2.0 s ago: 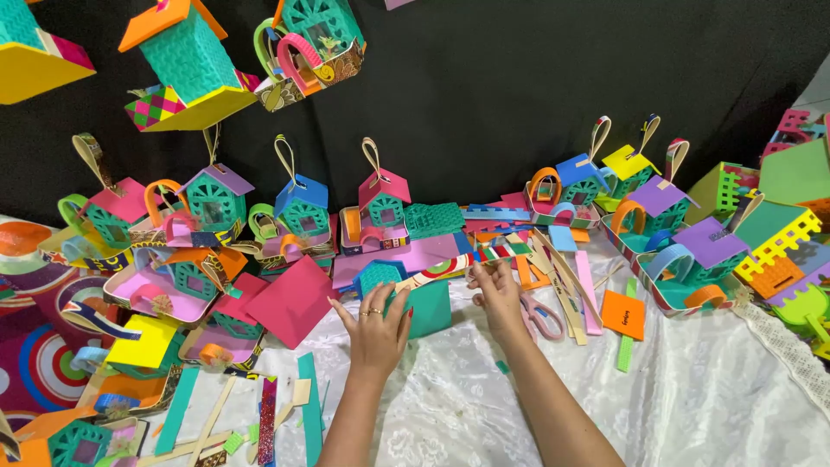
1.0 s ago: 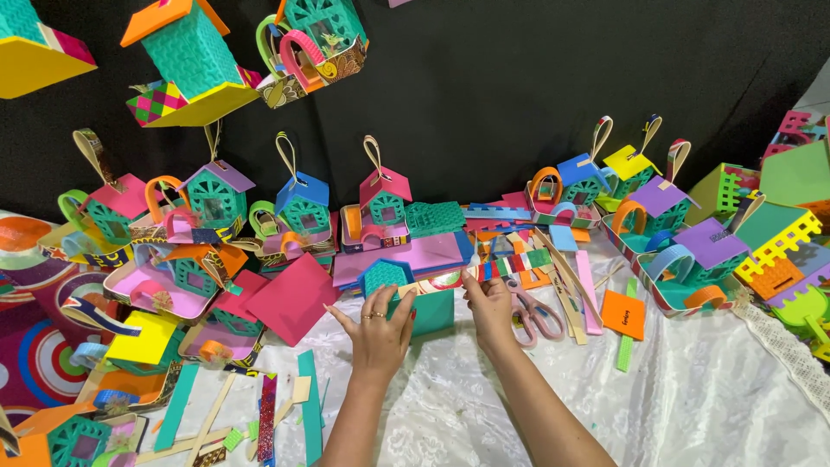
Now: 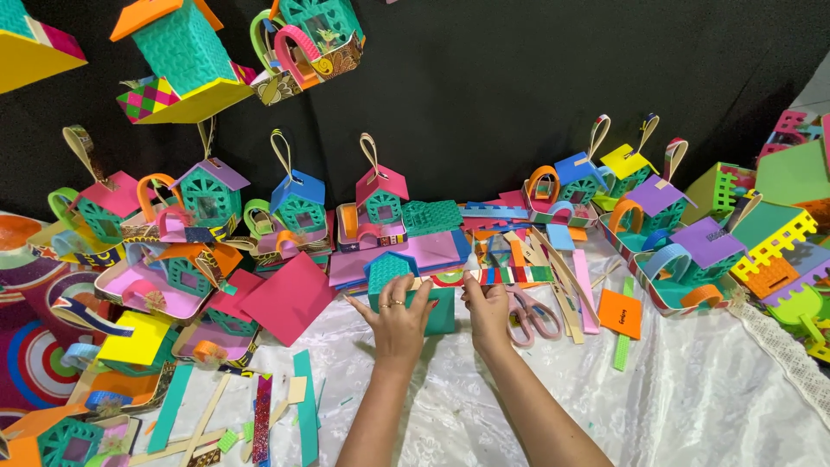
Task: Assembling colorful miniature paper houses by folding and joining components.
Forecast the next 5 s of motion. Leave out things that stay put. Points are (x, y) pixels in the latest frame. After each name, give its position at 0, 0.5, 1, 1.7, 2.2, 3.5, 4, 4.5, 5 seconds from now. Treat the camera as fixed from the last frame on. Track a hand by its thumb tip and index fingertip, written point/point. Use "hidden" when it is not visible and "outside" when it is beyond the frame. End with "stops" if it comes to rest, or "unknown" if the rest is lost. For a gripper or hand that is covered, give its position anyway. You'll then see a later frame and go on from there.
multicolored striped strip: (477, 276) (478, 279) (480, 268) (443, 291) (450, 259) (396, 350) (401, 352) (441, 363) (437, 345)
left hand: (433, 298)/(429, 284) (426, 300)/(429, 288) (427, 303)/(418, 288) (426, 306)/(410, 283) (403, 317)/(380, 291) (393, 350)/(396, 335) (401, 354)/(397, 351) (403, 353)/(395, 351) (400, 355)/(389, 350)
right hand: (467, 276)/(470, 283) (465, 276)/(468, 282) (501, 271)/(526, 265) (433, 310)/(434, 285) (430, 317)/(438, 297) (426, 328)/(429, 313) (441, 314)/(436, 306) (438, 316)/(438, 312) (474, 295)/(455, 298)

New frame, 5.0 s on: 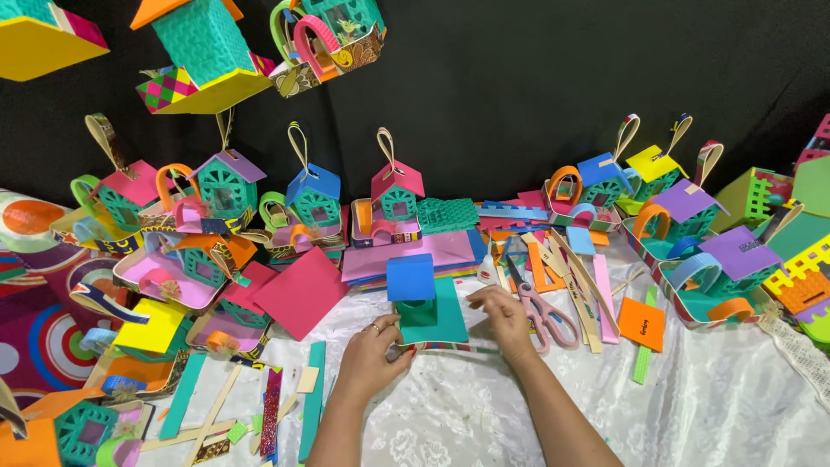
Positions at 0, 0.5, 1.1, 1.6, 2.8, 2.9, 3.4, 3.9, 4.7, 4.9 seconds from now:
teal miniature house with blue roof and teal base: (419, 302) (395, 291) (408, 314) (408, 315) (401, 304) (402, 304) (407, 308) stops
multicolored striped strip: (447, 346) (389, 281) (380, 261) (379, 254) (380, 247) (385, 246) stops
small white glue bottle: (488, 270) (488, 270) (489, 267) (486, 251) (452, 259) (453, 260) (457, 262) (442, 269) stops
left hand: (410, 354)/(399, 348) (367, 318)/(368, 317) (365, 306)/(367, 298) (366, 304)/(363, 291) (374, 310)/(357, 288) stops
right hand: (487, 297)/(468, 299) (462, 305)/(461, 268) (480, 272)/(507, 249) (477, 260)/(484, 240) (458, 267)/(460, 248) (458, 266)/(468, 249) (462, 263)/(476, 225) (448, 269)/(458, 230) (444, 271)/(450, 230) (444, 272)/(450, 231)

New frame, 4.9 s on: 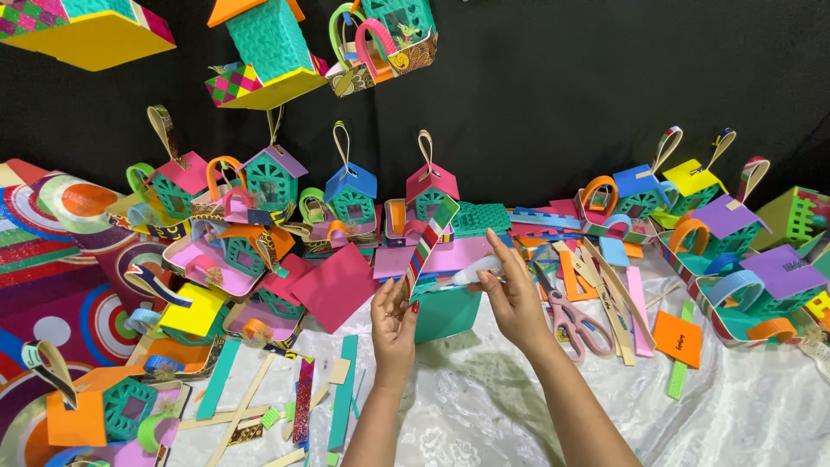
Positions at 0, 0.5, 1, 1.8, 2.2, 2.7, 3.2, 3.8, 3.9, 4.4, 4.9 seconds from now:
small white glue bottle: (475, 271) (473, 272) (475, 271) (476, 271) (480, 270) (491, 268) (500, 267) (513, 263) (515, 262) (527, 260) (538, 259)
right hand: (483, 273)/(490, 233) (482, 275)/(487, 235) (484, 273)/(489, 234) (482, 275)/(486, 235) (488, 274)/(492, 234) (499, 269)/(504, 230) (506, 269)/(511, 229) (519, 264)/(526, 223) (523, 264)/(531, 224) (532, 262)/(540, 222) (544, 259)/(551, 220)

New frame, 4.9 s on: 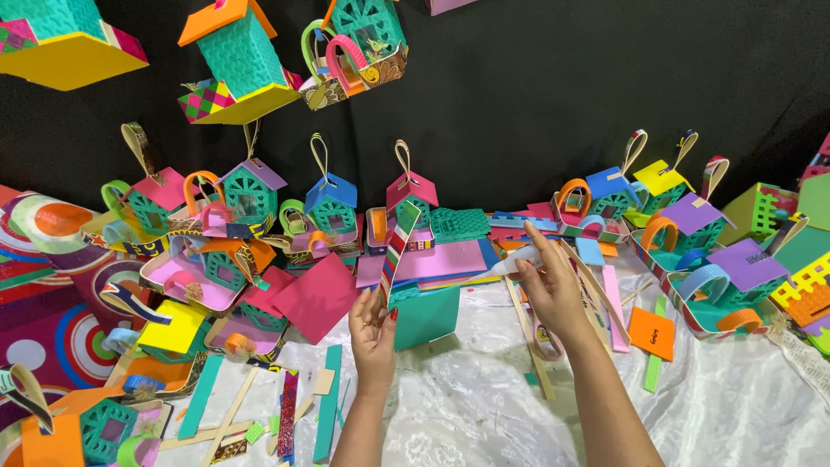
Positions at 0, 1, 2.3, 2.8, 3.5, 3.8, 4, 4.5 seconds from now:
multicolored striped strip: (396, 248) (410, 249) (439, 272) (435, 283) stops
small white glue bottle: (514, 262) (516, 265) (497, 279) hidden hidden hidden hidden hidden
left hand: (391, 317)/(368, 292) (396, 320)/(387, 294) (404, 321)/(404, 299) stops
right hand: (520, 261)/(525, 223) (517, 271)/(524, 264) (518, 252)/(540, 247) (467, 276)/(455, 270) (470, 287)/(458, 281) stops

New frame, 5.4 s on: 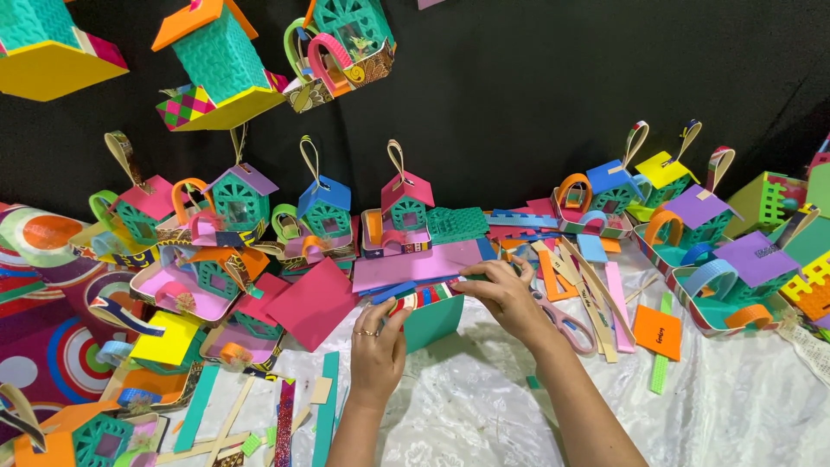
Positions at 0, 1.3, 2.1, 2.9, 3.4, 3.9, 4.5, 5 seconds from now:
teal miniature house with blue roof and teal base: (425, 315) (414, 323) (419, 316) (420, 342) (417, 339) (420, 331) stops
multicolored striped strip: (429, 294) (402, 312) (416, 314) (454, 384) (435, 388) (426, 398) (418, 393) (399, 390)
left hand: (400, 326)/(407, 309) (408, 330)/(377, 293) (411, 339)/(382, 294) (420, 355)/(418, 336) (409, 356)/(380, 343) (389, 348)/(396, 329) (379, 344)/(387, 330) (371, 336)/(376, 320)
right hand: (471, 297)/(455, 288) (421, 320)/(409, 313) (434, 315)/(419, 295) (476, 346)/(475, 342) (443, 368)/(460, 347) (439, 391)/(442, 369) (434, 392)/(434, 368) (449, 370)/(451, 355)

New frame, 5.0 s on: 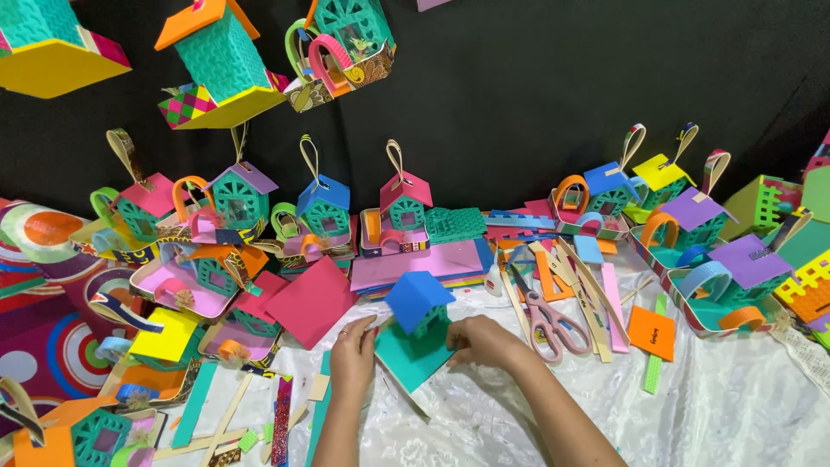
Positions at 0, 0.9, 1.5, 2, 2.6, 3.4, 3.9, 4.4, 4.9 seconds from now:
teal miniature house with blue roof and teal base: (418, 324) (424, 311) stops
multicolored striped strip: (398, 387) (396, 371) (398, 371) (400, 368) (401, 363) (400, 362) (399, 359) (394, 356) (381, 359)
small white glue bottle: (493, 282) (493, 282) (493, 282) (493, 282) (493, 282) (493, 282) (494, 277) (498, 272) (474, 285)
left hand: (370, 333)/(376, 316) (376, 333)/(376, 306) (381, 343)/(389, 325) (408, 368)/(392, 368) (402, 365)/(391, 363) (403, 363)/(393, 365) (402, 365)/(394, 361) (401, 361)/(395, 357) (379, 354)/(383, 332)
right hand: (448, 367)/(450, 351) (435, 361)/(428, 341) (436, 359)/(429, 340) (432, 353)/(430, 341) (420, 361)/(421, 355) (451, 316)/(455, 325) (485, 297)/(482, 280) (490, 297)/(485, 281) (467, 307)/(464, 304)

